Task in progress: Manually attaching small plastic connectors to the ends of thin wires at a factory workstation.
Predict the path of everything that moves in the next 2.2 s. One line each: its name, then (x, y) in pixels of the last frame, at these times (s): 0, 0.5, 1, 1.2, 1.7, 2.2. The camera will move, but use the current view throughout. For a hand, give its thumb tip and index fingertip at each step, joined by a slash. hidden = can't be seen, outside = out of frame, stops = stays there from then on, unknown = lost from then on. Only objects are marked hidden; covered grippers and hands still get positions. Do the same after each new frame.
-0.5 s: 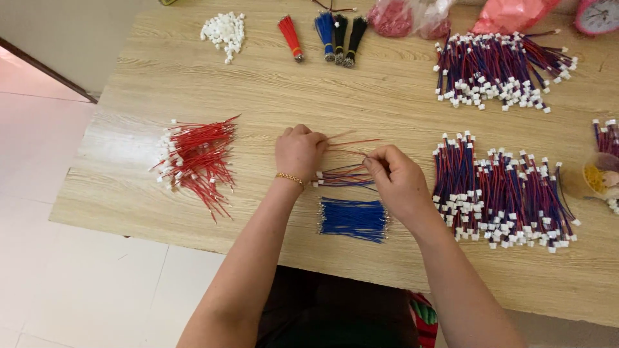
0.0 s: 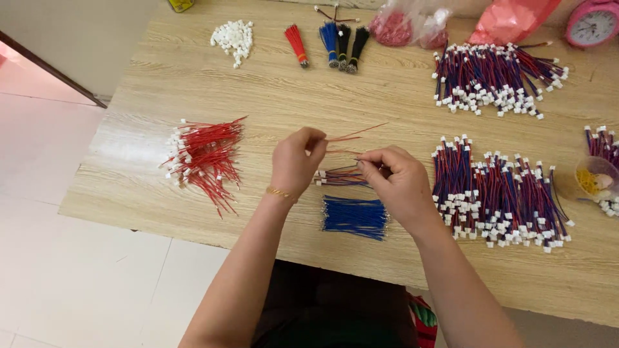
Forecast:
red wire with white connector: (356, 132) (344, 172) (348, 173) (349, 172) (345, 172) (343, 172)
thin blue wire: (372, 164) (366, 178) (370, 178) (369, 177) (363, 175) (363, 175)
left hand: (324, 145)/(324, 137) (338, 173)/(342, 164) (343, 173)/(346, 164) (342, 173)/(346, 165) (338, 172)/(342, 164) (335, 172)/(339, 164)
right hand: (361, 163)/(360, 159) (354, 173)/(350, 175) (355, 175)/(357, 180) (353, 176)/(358, 180) (351, 174)/(356, 179) (348, 173)/(352, 179)

